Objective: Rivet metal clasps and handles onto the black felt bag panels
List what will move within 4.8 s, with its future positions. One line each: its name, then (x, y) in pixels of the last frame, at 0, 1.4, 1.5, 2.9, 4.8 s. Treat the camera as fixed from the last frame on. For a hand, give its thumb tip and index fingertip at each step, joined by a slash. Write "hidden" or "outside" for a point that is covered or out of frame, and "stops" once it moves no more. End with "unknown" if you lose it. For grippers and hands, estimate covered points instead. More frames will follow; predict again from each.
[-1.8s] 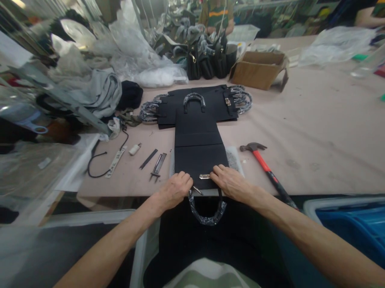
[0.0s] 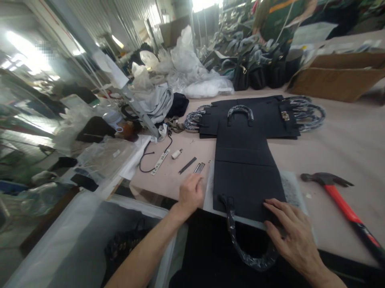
flat dark metal chisel: (188, 165) (234, 190) (233, 189) (240, 197) (249, 196)
left hand: (199, 181)/(204, 178) (240, 196)/(242, 194) (239, 197)/(241, 194) (242, 201)/(247, 200) (251, 207)/(253, 204)

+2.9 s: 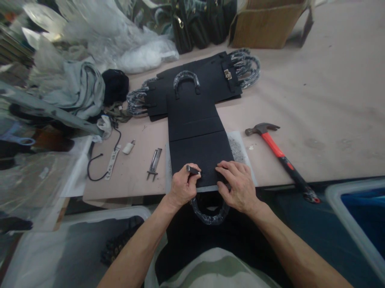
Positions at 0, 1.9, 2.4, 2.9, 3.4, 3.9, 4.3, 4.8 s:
red-handled claw hammer: (281, 156) hidden hidden (274, 161) stops
flat dark metal chisel: (193, 170) (202, 166) (202, 168) (202, 171) (192, 172) (186, 166) (188, 163) (189, 157)
left hand: (196, 173)/(200, 171) (206, 175)/(208, 171) (204, 181)/(207, 168) (204, 177)/(207, 173) (197, 175)/(201, 173) (195, 169)/(194, 166) (197, 166)/(195, 164) (199, 162)/(198, 159)

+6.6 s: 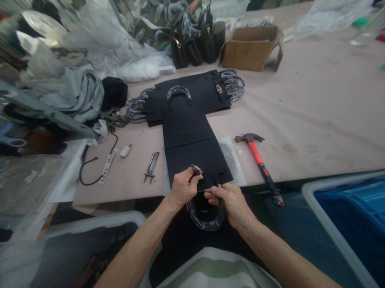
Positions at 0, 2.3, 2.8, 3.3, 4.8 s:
flat dark metal chisel: (196, 170) hidden hidden (181, 163) (143, 155)

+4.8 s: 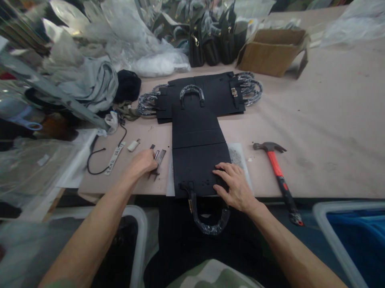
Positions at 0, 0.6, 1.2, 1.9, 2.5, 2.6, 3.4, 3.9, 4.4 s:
red-handled claw hammer: (279, 175) (279, 175) (279, 175) (279, 179) (250, 198) (289, 186) (262, 181) (236, 169) (238, 169)
thin metal hole punch: (157, 156) (181, 161) (200, 172) (205, 175) (205, 178) (206, 177) (206, 178) (203, 179) (144, 161)
left hand: (154, 163)/(154, 162) (186, 163)/(181, 159) (205, 173)/(204, 175) (207, 179)/(209, 181) (206, 180)/(209, 182) (207, 180)/(209, 183) (207, 181)/(209, 183) (207, 184)/(210, 186) (146, 159)/(147, 160)
right hand: (215, 185)/(213, 173) (216, 185)/(213, 173) (217, 185)/(214, 174) (273, 179)/(275, 177) (255, 196)/(265, 208) (270, 192)/(275, 206) (255, 181)/(262, 192) (226, 171)/(233, 171) (226, 169)/(234, 172)

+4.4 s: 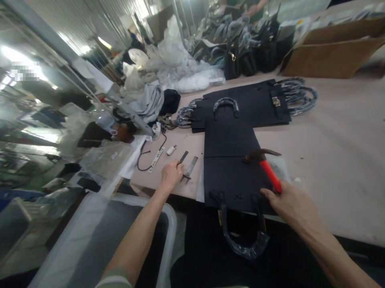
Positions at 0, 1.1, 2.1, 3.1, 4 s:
flat dark metal chisel: (183, 158) (183, 158) (183, 158) (175, 156) (190, 168)
left hand: (180, 164)/(181, 165) (192, 170)/(189, 170) (179, 161)/(178, 161) (180, 161)/(176, 161) (198, 168)/(193, 165)

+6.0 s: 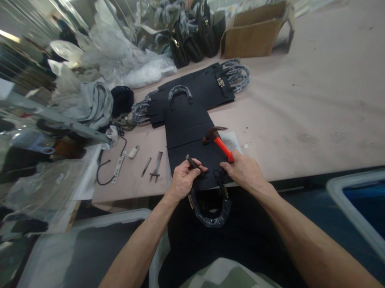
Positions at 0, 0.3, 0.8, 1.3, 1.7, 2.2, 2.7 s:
red-handled claw hammer: (230, 158) (230, 158) (231, 159) (249, 164) (263, 175) (248, 181) (250, 178)
flat dark metal chisel: (192, 163) (193, 164) (200, 167) (201, 170) stops
left hand: (201, 169)/(200, 164) (201, 169)/(200, 164) (202, 173)/(207, 170) (203, 175)/(206, 173) stops
right hand: (222, 162)/(230, 159) (222, 162)/(231, 160) (223, 161)/(230, 160) (238, 166)/(250, 175) (248, 181)/(261, 191) (249, 184)/(263, 195) (251, 185)/(260, 196)

